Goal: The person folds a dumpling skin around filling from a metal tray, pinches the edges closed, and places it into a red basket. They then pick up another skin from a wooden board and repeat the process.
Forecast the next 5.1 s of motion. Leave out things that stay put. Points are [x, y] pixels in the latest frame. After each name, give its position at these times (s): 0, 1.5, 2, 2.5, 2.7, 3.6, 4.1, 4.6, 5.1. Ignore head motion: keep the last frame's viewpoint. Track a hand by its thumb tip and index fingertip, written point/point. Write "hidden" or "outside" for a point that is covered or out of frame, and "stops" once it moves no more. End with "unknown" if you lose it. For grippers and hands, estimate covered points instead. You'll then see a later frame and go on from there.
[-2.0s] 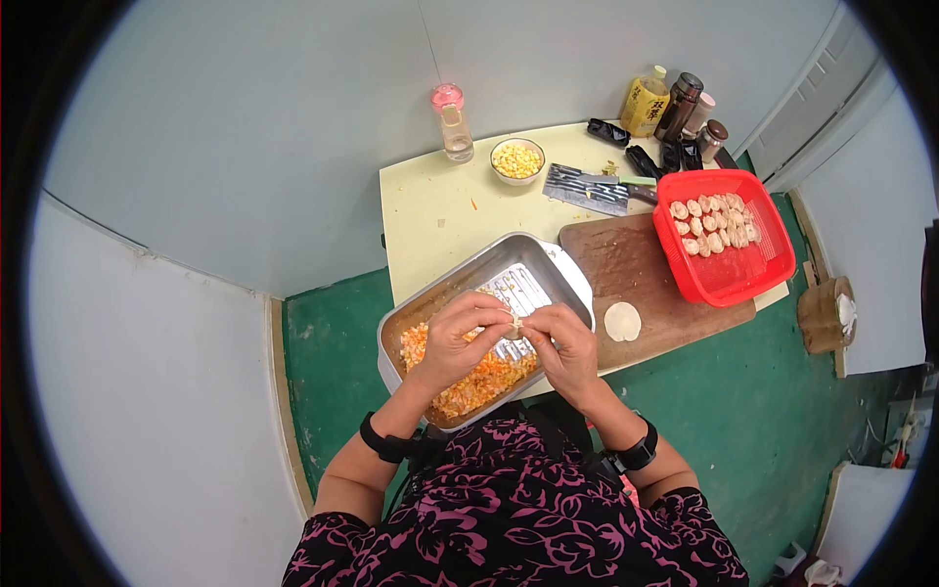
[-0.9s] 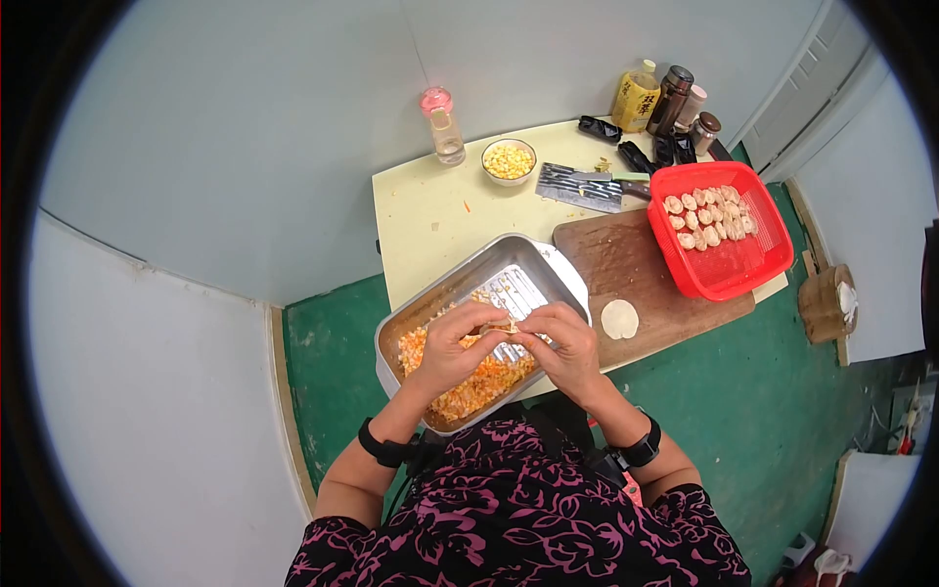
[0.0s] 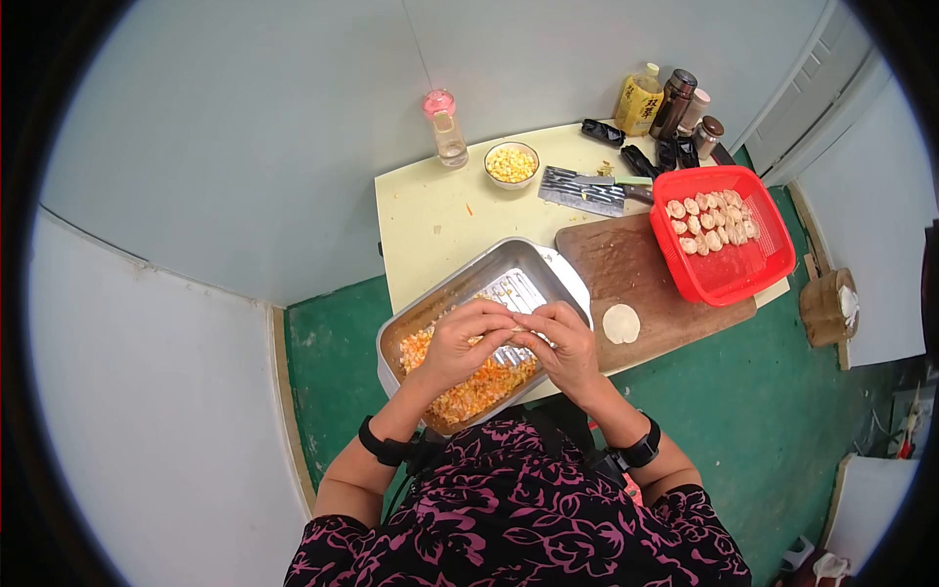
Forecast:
filled dumpling: [515, 324] [520, 336] [516, 341] stops
left hand: [509, 331]/[512, 324] [508, 339]/[512, 334] [506, 341]/[513, 336] [505, 342]/[512, 328] [507, 342]/[512, 331] [501, 345]/[507, 332] [502, 351]/[509, 338] [500, 349]/[505, 334] [500, 339]/[505, 333]
right hand: [518, 339]/[520, 316] [531, 337]/[536, 331] [523, 346]/[528, 336] [522, 350]/[524, 338] stops

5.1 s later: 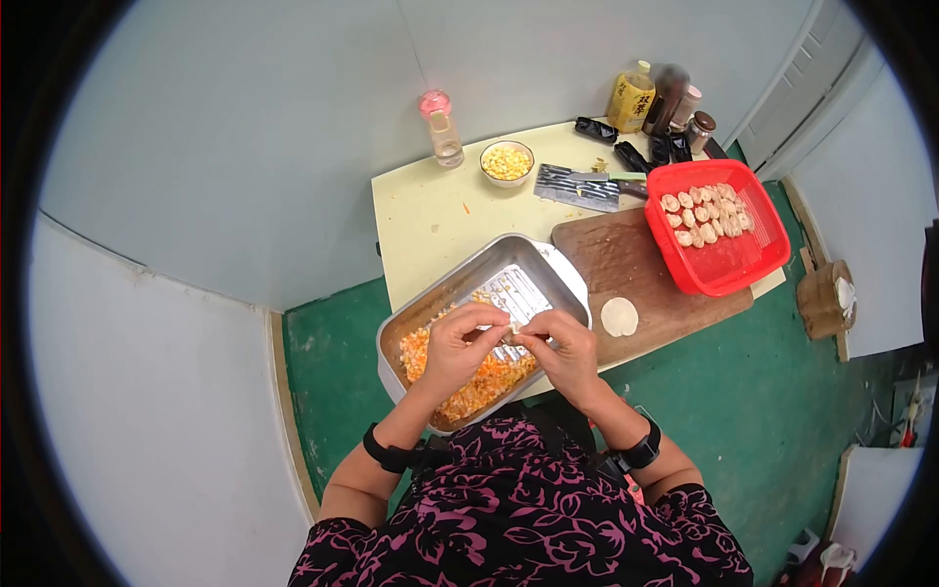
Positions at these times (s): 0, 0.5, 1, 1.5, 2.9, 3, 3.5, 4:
left hand: [501, 329]/[506, 324] [504, 333]/[510, 329] [504, 333]/[510, 320] [501, 328]/[510, 325] [502, 330]/[501, 310] [502, 329]/[502, 306] [513, 336]/[517, 308] [518, 346]/[525, 319]
right hand: [520, 339]/[525, 333] [519, 337]/[520, 322] [525, 336]/[530, 330] [518, 341]/[522, 334] [521, 336]/[521, 327] [521, 334]/[524, 327] [523, 333]/[524, 313] [509, 339]/[513, 324]

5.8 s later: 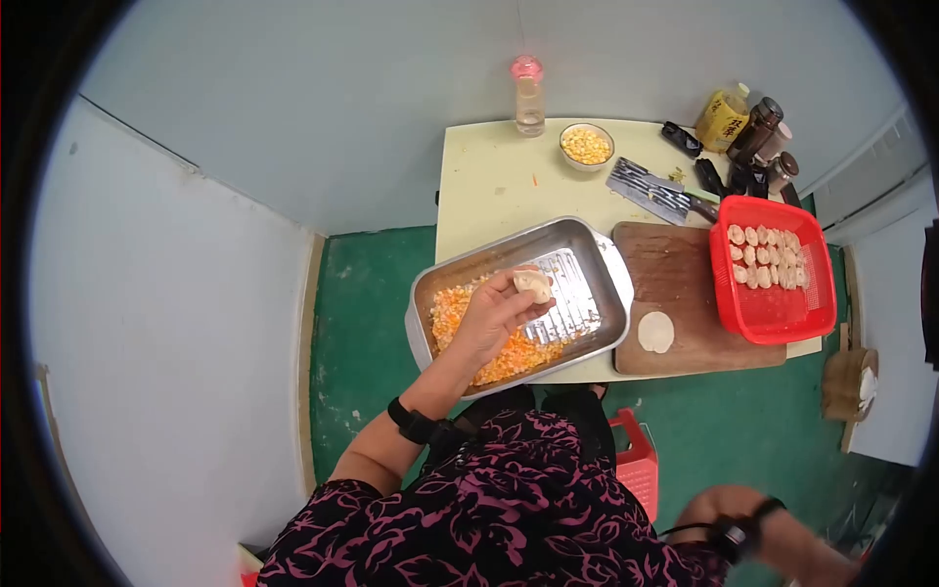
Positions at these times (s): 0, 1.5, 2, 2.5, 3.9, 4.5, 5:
filled dumpling: [533, 286] [682, 313] [678, 312] [692, 316] [693, 298] [730, 306] [779, 291]
left hand: [530, 295]/[537, 271] [679, 326]/[688, 299] [681, 323]/[684, 294] [678, 330]/[682, 300] [681, 289]/[687, 281] [713, 292]/[704, 281] [672, 293]/[670, 286]

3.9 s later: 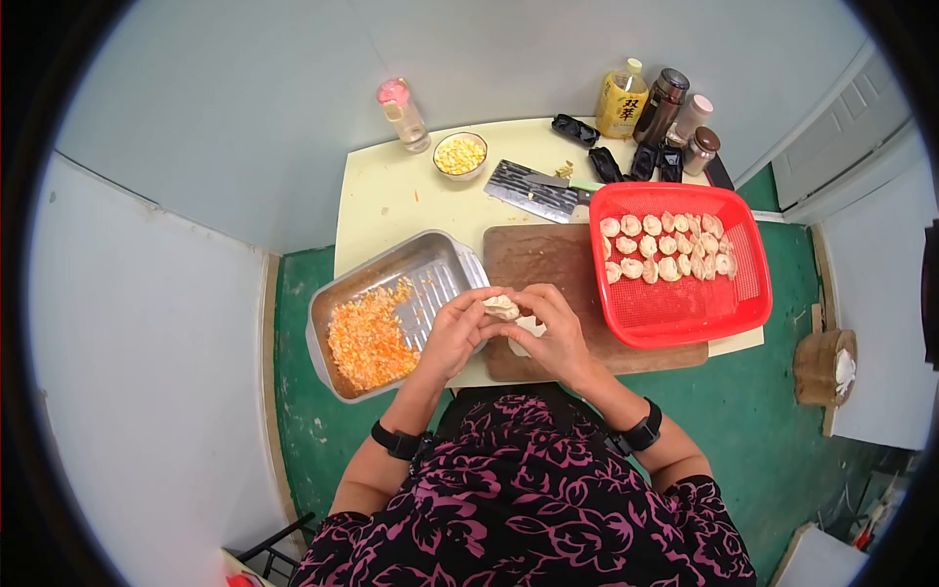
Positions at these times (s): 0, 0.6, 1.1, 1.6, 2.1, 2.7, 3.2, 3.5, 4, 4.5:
filled dumpling: [500, 307] [573, 311] [675, 284] [622, 299] [616, 295] [634, 278] [621, 252] [627, 290] [617, 291] [614, 295]
left hand: [478, 300]/[500, 289] [526, 299]/[540, 286] [490, 302]/[500, 293] [488, 307]/[494, 298] [495, 315]/[498, 304] [496, 319]/[498, 306] [481, 322]/[483, 309] [469, 308]/[472, 297] [477, 314]/[478, 302] [487, 320]/[484, 304]
right hand: [508, 331]/[514, 294] [562, 321]/[567, 299] [664, 291]/[666, 283] [619, 309]/[628, 302] [612, 306]/[625, 301] [626, 279]/[636, 280] [616, 254]/[626, 252] [621, 290]/[634, 292] [613, 295]/[623, 293] [618, 308]/[622, 294]

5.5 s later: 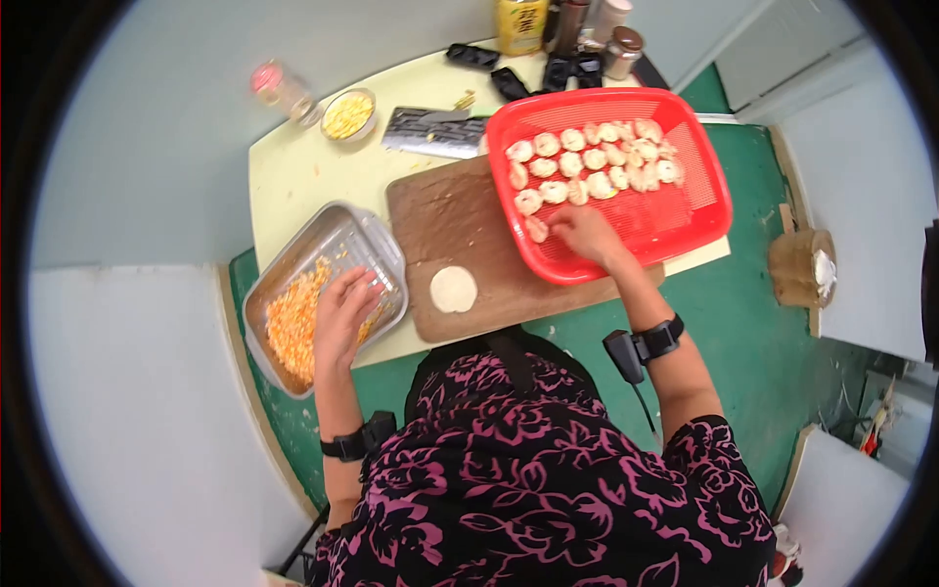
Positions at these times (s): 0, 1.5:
round flat dumpling skin: [453, 289] [441, 305]
left hand: [361, 283]/[363, 269] [384, 277]/[398, 267]
right hand: [557, 228]/[554, 223] [428, 297]/[423, 278]

